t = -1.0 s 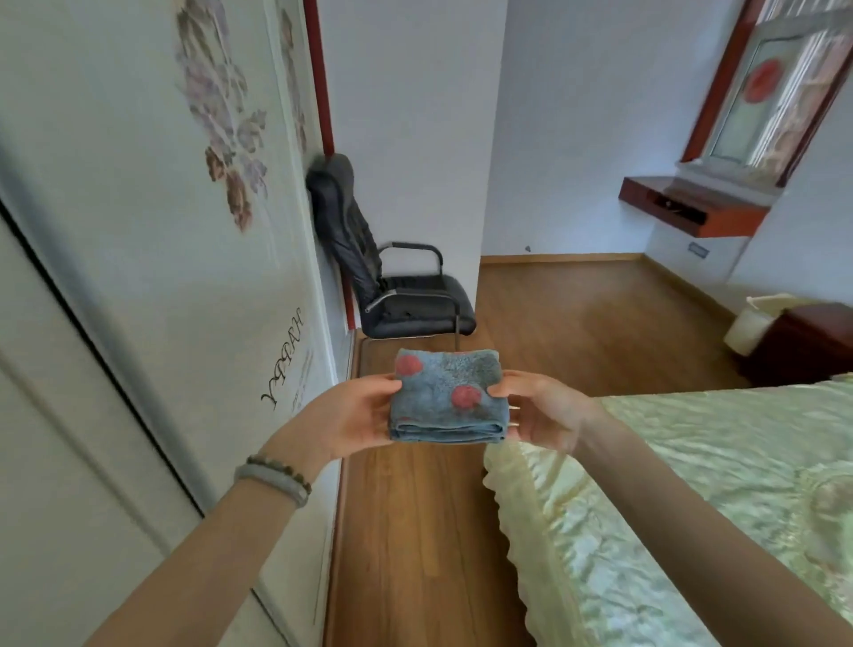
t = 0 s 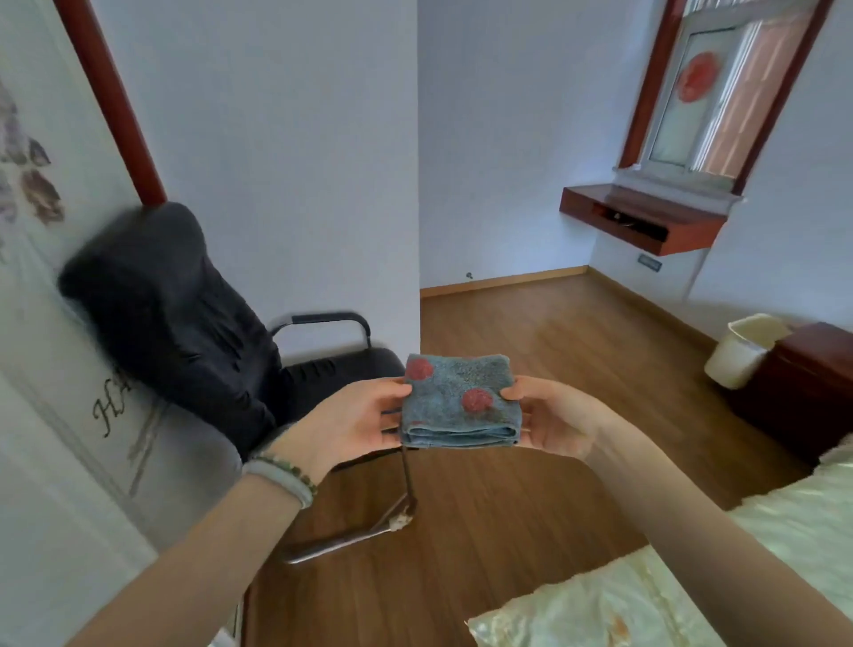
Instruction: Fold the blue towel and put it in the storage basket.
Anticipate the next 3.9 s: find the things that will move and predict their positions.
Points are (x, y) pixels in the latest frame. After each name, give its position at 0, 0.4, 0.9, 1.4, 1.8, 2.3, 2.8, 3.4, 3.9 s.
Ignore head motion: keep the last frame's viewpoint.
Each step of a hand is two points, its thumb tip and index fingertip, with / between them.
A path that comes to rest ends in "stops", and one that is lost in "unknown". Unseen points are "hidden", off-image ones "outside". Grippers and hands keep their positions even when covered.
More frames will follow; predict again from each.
folded blue towel with red dots: (460, 399) (492, 294) (556, 239) (610, 219) (650, 200) (699, 201) (753, 204) (799, 226) (797, 273)
left hand: (411, 392)/(426, 388) (461, 287)/(472, 286) (534, 231)/(542, 234) (592, 212)/(599, 215) (634, 193)/(642, 195) (684, 196)/(691, 198) (738, 199)/(746, 198) (786, 220)/(793, 220) (783, 266)/(788, 267)
right hand: (497, 398)/(477, 389) (517, 293)/(508, 290) (576, 239)/(570, 236) (626, 220)/(622, 218) (662, 201)/(661, 201) (712, 202)/(711, 200) (766, 205)/(766, 203) (811, 229)/(813, 227) (809, 277)/(811, 279)

